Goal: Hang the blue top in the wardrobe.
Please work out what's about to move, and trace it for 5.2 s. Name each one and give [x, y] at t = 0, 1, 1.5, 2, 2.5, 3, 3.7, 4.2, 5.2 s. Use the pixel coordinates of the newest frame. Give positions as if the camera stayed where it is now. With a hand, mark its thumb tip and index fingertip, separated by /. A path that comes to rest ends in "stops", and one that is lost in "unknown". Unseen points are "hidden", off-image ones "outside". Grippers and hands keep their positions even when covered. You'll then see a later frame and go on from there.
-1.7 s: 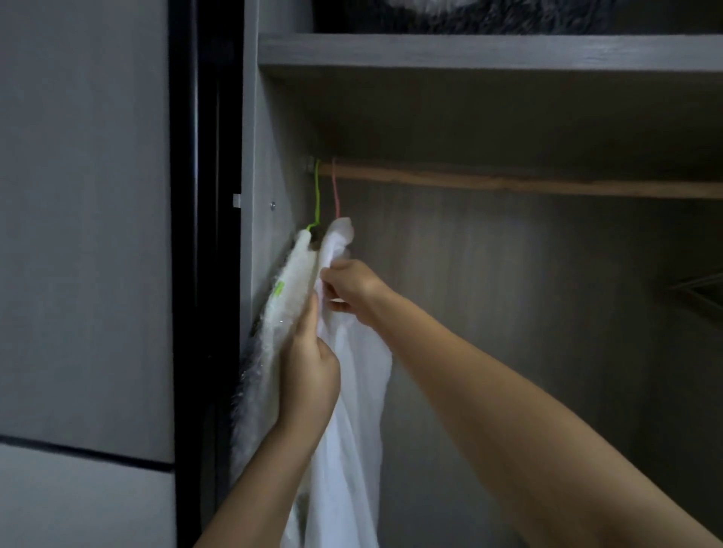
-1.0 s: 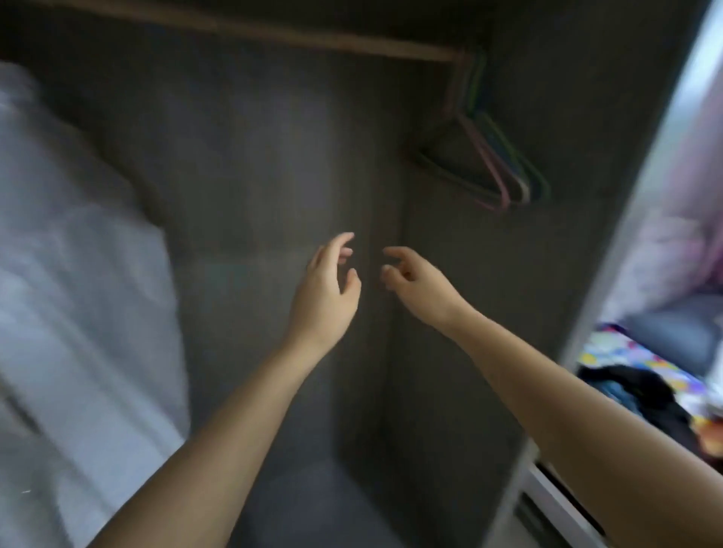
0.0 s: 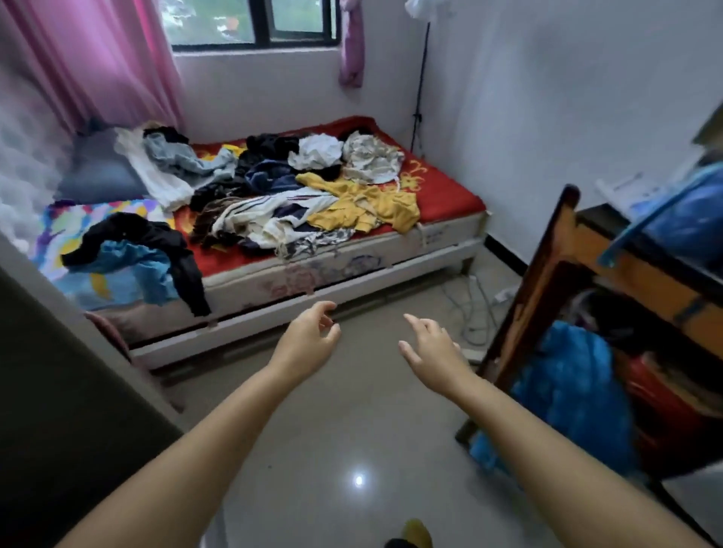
blue top: [571, 395] [571, 395] [571, 395] [580, 402] [629, 382] [631, 412] outside outside [87, 497]
left hand: [337, 322]/[334, 301] [656, 427]/[645, 414] [612, 380]/[597, 370] [554, 395]/[543, 388] [598, 354]/[596, 350] [604, 391]/[620, 391] outside/[363, 547] unknown
right hand: [401, 339]/[407, 312] outside [662, 399]/[670, 398] [612, 406]/[618, 407] [668, 369]/[670, 372] [617, 357]/[597, 363] outside outside/[299, 472] outside

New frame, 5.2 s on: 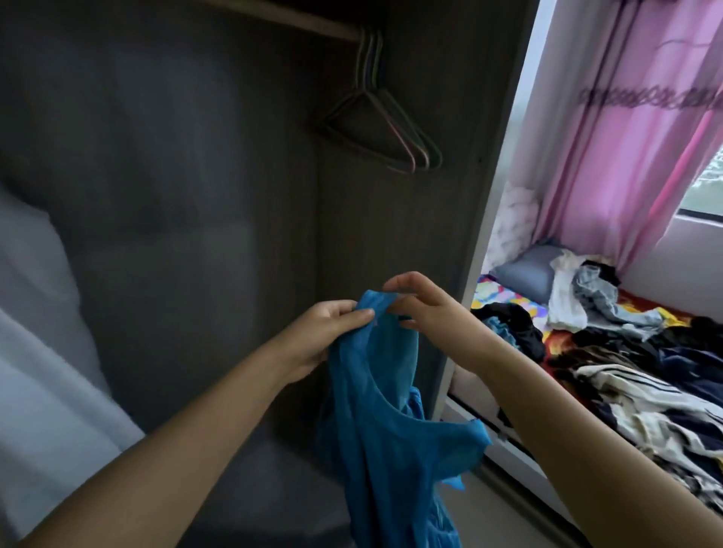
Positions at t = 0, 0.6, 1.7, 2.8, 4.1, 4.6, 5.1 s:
blue top: [390, 441] [322, 306] [280, 331] [261, 320] [220, 270] [38, 194] outside
pink hanger: [367, 99] [353, 80] [357, 184] [294, 239] [134, 113] outside outside
left hand: [374, 314]/[382, 320] [333, 211]/[346, 215] [276, 243]/[277, 247] [231, 206]/[235, 211] [186, 154]/[211, 175] outside outside
right hand: [394, 299]/[382, 290] [412, 134]/[412, 115] [390, 183]/[366, 203] [319, 261]/[316, 291] [175, 144]/[163, 145] outside outside

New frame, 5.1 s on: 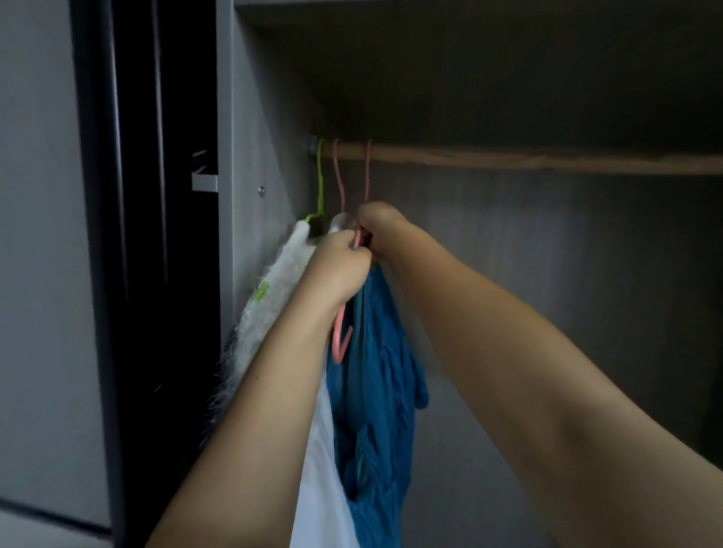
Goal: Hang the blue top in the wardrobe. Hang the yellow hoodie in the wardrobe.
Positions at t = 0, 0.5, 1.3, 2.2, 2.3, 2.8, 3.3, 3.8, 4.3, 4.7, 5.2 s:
blue top: [378, 412] [380, 448] stops
pink hanger: [361, 224] [361, 209] stops
left hand: [361, 256]/[377, 247] [415, 223]/[414, 182] outside unknown
right hand: [359, 218]/[355, 223] [435, 233]/[435, 239] unknown

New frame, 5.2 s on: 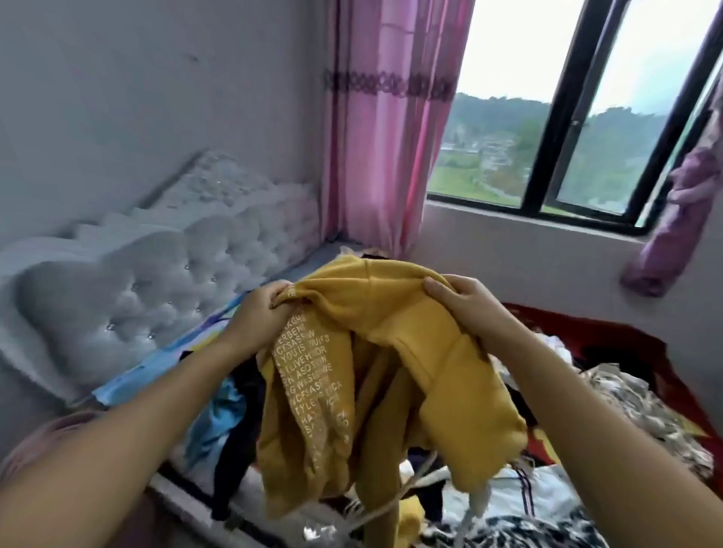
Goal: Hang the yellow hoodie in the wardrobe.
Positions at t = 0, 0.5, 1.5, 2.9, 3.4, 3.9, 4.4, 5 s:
yellow hoodie: [378, 379] [179, 464] hidden hidden hidden hidden hidden hidden
left hand: [304, 298]/[307, 299] outside unknown
right hand: [422, 278]/[417, 282] [190, 346]/[183, 362] unknown

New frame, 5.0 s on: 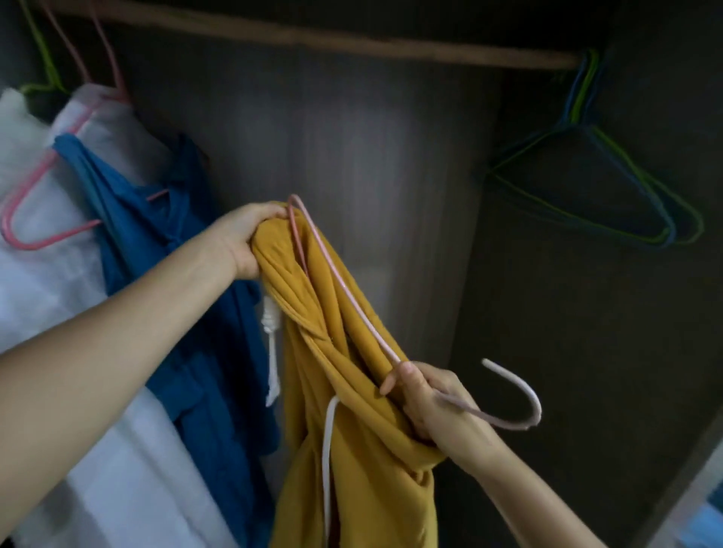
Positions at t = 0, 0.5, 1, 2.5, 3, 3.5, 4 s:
yellow hoodie: [356, 407] [383, 440] [391, 459] [443, 463] [495, 419] [491, 439] [477, 427]
pale pink hanger: [418, 386] [426, 408] [403, 408] [424, 351] [538, 284] [498, 300] [493, 327]
left hand: [294, 217]/[301, 230] [305, 297]/[303, 308] [364, 334]/[360, 340] [285, 338]/[296, 338] [277, 305]/[282, 312] [374, 336]/[372, 348] [354, 293]/[345, 299]
right hand: [400, 362]/[377, 397] [395, 389]/[382, 438] [381, 406]/[368, 406] [400, 359]/[394, 379] [493, 288]/[481, 319] [461, 300]/[451, 325] [464, 334]/[437, 339]

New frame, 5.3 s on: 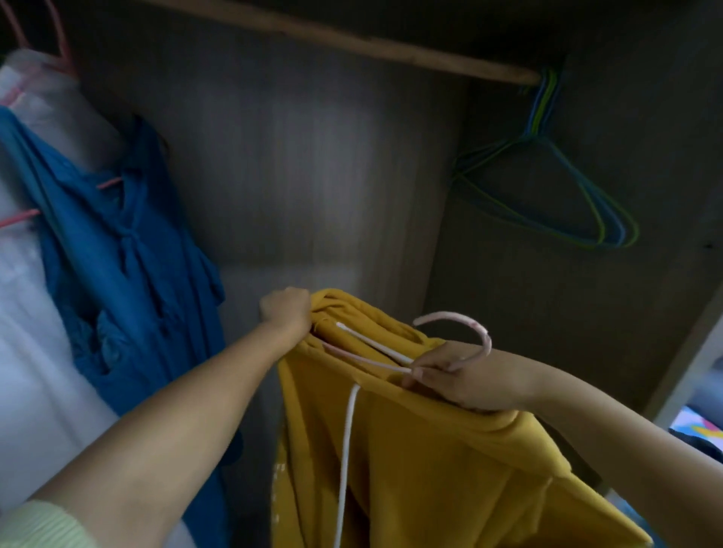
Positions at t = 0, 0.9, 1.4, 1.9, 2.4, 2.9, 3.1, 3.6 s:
yellow hoodie: [429, 446] [460, 439] [369, 389] [345, 390] [372, 403] [407, 432] [419, 432] [451, 406]
pale pink hanger: [435, 369] [419, 308] [360, 242] [328, 228] [390, 234] [407, 299] [415, 302] [454, 272]
left hand: [295, 301]/[300, 309] [379, 336]/[371, 339] [314, 263]/[296, 282] [286, 242]/[266, 263] [335, 235]/[315, 243] [353, 308]/[361, 310] [374, 293]/[377, 299] [417, 352]/[404, 338]
right hand: [413, 363]/[399, 383] [400, 315]/[389, 334] [495, 363]/[505, 360] [499, 329]/[489, 324] [477, 276]/[460, 258] [386, 292]/[381, 318] [399, 308]/[397, 330] [435, 278]/[438, 287]

